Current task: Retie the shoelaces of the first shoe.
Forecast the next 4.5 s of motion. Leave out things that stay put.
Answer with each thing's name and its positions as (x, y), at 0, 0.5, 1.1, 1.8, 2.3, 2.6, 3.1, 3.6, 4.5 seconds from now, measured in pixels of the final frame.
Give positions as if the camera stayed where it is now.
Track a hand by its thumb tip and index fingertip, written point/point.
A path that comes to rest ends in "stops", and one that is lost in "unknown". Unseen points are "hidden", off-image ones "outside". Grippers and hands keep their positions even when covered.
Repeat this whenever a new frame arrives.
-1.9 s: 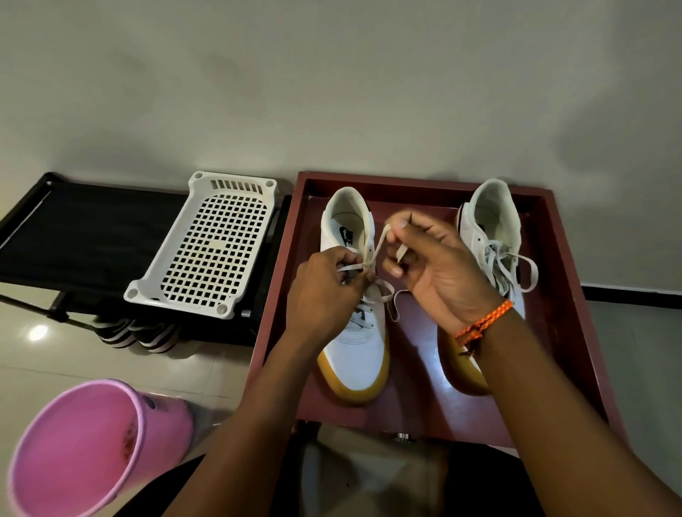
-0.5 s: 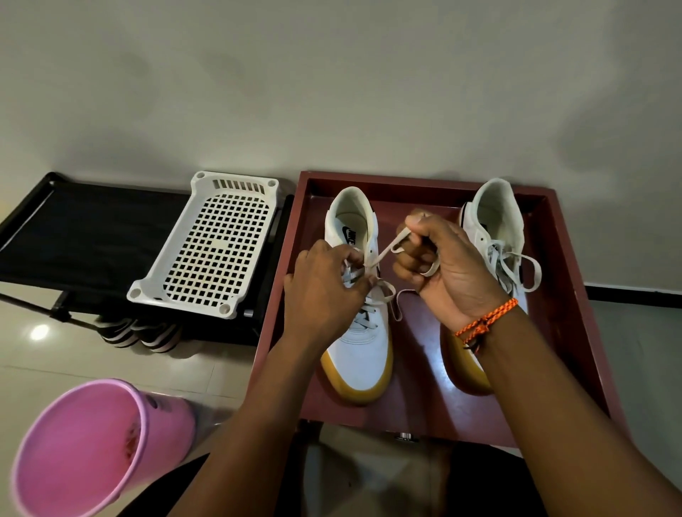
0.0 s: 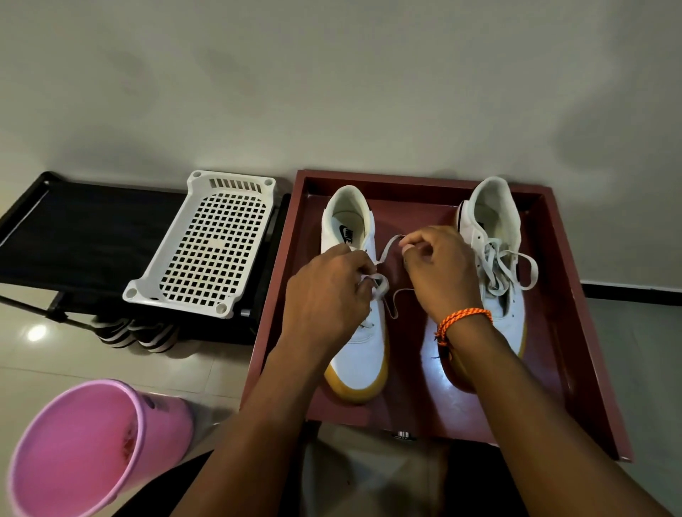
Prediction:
white sneaker with gum sole: (358, 309) (358, 309) (358, 309) (358, 309) (358, 309) (358, 309) (344, 299) stops
white shoelace: (378, 277) (355, 275) (350, 267) (345, 266) (349, 282) (349, 286) (348, 286) (345, 281) (339, 272)
left hand: (370, 277)/(373, 269) (353, 249)/(349, 236) (283, 224)/(279, 200) (322, 233)/(314, 222) (344, 243)/(302, 180) (345, 245)/(333, 198) (315, 259)/(325, 265) (319, 262)/(330, 267) (297, 221)/(302, 222)
right hand: (413, 247)/(400, 248) (387, 246)/(366, 242) (396, 281)/(389, 295) (353, 232)/(342, 229) (358, 220)/(347, 229) (355, 220)/(351, 220) (358, 257)/(359, 264) (349, 269)/(340, 263) (358, 259)/(355, 257)

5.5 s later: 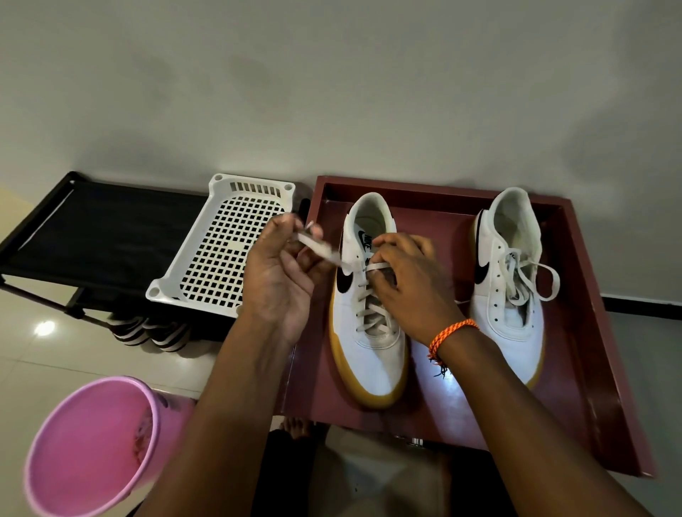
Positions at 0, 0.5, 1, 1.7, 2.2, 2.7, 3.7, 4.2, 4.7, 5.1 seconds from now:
white shoelace: (363, 273) (369, 280) (363, 278) (374, 263) (368, 266) (372, 282) (374, 291) (373, 291) (378, 286) (373, 284)
left hand: (297, 221)/(303, 226) (345, 245)/(352, 266) (308, 218)/(316, 232) (353, 232)/(371, 271) (284, 229)/(300, 232) (368, 241)/(376, 244) (370, 258)/(370, 258) (368, 258)/(372, 259) (372, 264)/(378, 270) (378, 267)/(381, 273)
right hand: (376, 271)/(372, 266) (375, 272)/(372, 263) (374, 279)/(371, 266) (411, 216)/(403, 214) (423, 217)/(418, 218) (382, 243)/(377, 236) (409, 273)/(378, 258) (398, 269)/(374, 248) (391, 268)/(382, 252) (385, 257)/(387, 268)

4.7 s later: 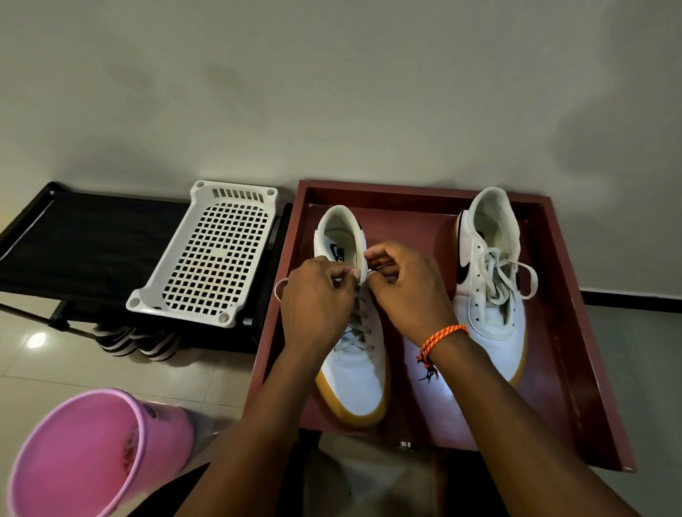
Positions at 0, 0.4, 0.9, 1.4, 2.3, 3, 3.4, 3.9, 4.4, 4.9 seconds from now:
white shoelace: (359, 290) (354, 288) (364, 279) (355, 286) (371, 273) (362, 280) (335, 277) (345, 281) (334, 283) (348, 307)
left hand: (353, 268)/(359, 273) (358, 271)/(361, 277) (358, 271)/(356, 263) (365, 281)/(352, 262) (365, 287)/(356, 263) (358, 256)/(357, 259) (312, 235)/(315, 233) (280, 225)/(288, 223) (318, 240)/(327, 238) (354, 267)/(363, 271)
right hand: (372, 271)/(363, 255) (365, 260)/(368, 271) (384, 229)/(375, 236) (365, 268)/(371, 284) (452, 192)/(442, 208) (403, 248)/(396, 252) (336, 268)/(324, 267) (391, 288)/(388, 307) (332, 275)/(332, 285) (348, 238)/(343, 235)

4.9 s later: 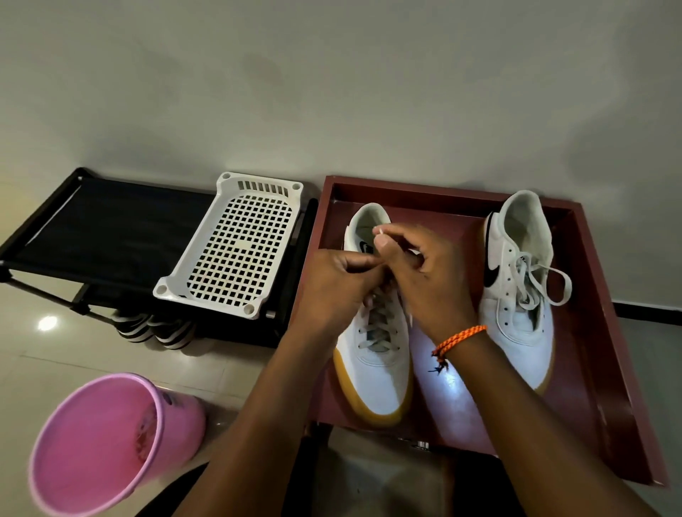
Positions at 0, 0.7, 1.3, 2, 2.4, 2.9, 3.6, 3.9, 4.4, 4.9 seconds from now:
white shoelace: (378, 304) (375, 295) (374, 297) (375, 298) (377, 290) (372, 276) (374, 277) (371, 273) (378, 292) (378, 293)
left hand: (386, 264)/(394, 269) (345, 260)/(351, 268) (347, 265)/(356, 274) (355, 261)/(363, 269) (351, 259)/(357, 263) (308, 231)/(317, 226) (337, 228)/(346, 242) (302, 214)/(308, 222) (363, 265)/(361, 282) (350, 254)/(354, 275)
right hand: (382, 235)/(375, 232) (387, 257)/(384, 257) (374, 264)/(366, 268) (386, 265)/(369, 239) (381, 265)/(375, 223) (385, 271)/(380, 256) (388, 271)/(388, 263) (378, 274)/(380, 265) (404, 244)/(404, 279) (402, 255)/(407, 279)

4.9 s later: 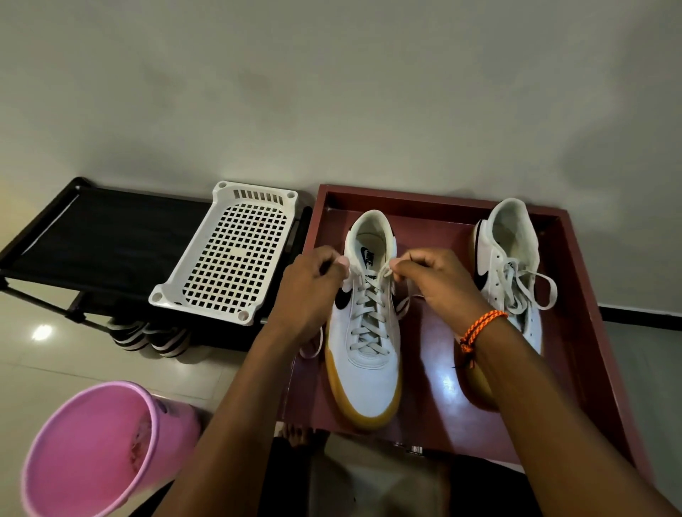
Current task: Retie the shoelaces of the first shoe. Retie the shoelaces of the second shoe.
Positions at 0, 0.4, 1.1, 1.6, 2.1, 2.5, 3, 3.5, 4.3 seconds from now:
white shoelace: (369, 298) (378, 308) (447, 352) (445, 286) (401, 197) (397, 207) (383, 211) (370, 315) (359, 296)
left hand: (342, 261)/(346, 282) (360, 228)/(373, 238) (425, 88)/(436, 70) (413, 42)/(405, 20) (380, 121)/(399, 98) (374, 225)/(400, 219) (376, 220)/(396, 231) (375, 235)/(378, 243) (343, 229)/(369, 214)
right hand: (393, 261)/(398, 285) (409, 224)/(401, 243) (487, 132)/(468, 103) (438, 75)/(471, 38) (425, 45)/(436, 1) (421, 105)/(429, 89) (414, 107)/(421, 95) (384, 242)/(373, 245) (359, 314)/(373, 275)

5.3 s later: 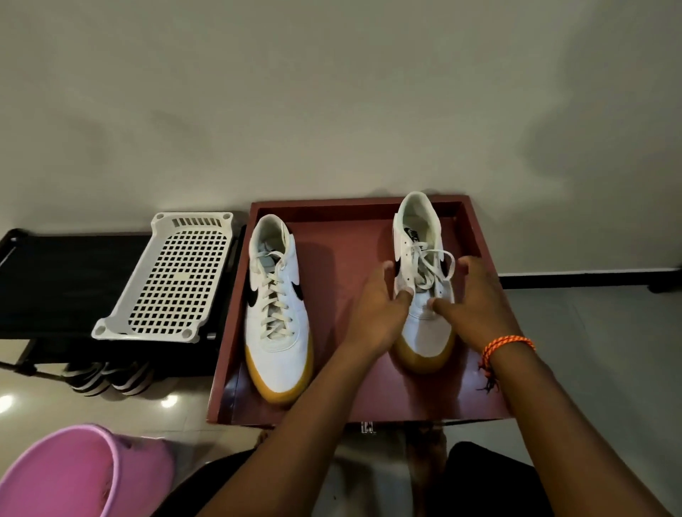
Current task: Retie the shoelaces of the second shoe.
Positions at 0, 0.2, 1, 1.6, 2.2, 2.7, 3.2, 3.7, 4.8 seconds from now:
white sneaker with gum sole: (423, 286) (425, 283) (384, 303) stops
white shoelace: (429, 267) (429, 267) (384, 282) (392, 253) (382, 284) (420, 245) (388, 272) (410, 270) (453, 284)
left hand: (412, 288)/(414, 262) (424, 285)/(411, 255) (377, 278)/(365, 273) (329, 238)/(330, 254) (370, 256)/(375, 264) (374, 247)/(380, 257) (378, 252)/(380, 250) (377, 257)/(382, 244) (375, 269)/(379, 258)
right hand: (426, 307)/(451, 270) (416, 308)/(434, 261) (393, 291)/(404, 279) (503, 228)/(500, 236) (385, 302)/(389, 260) (438, 242)/(440, 228) (394, 270)/(384, 244) (453, 250)/(460, 237) (383, 259)/(373, 241)

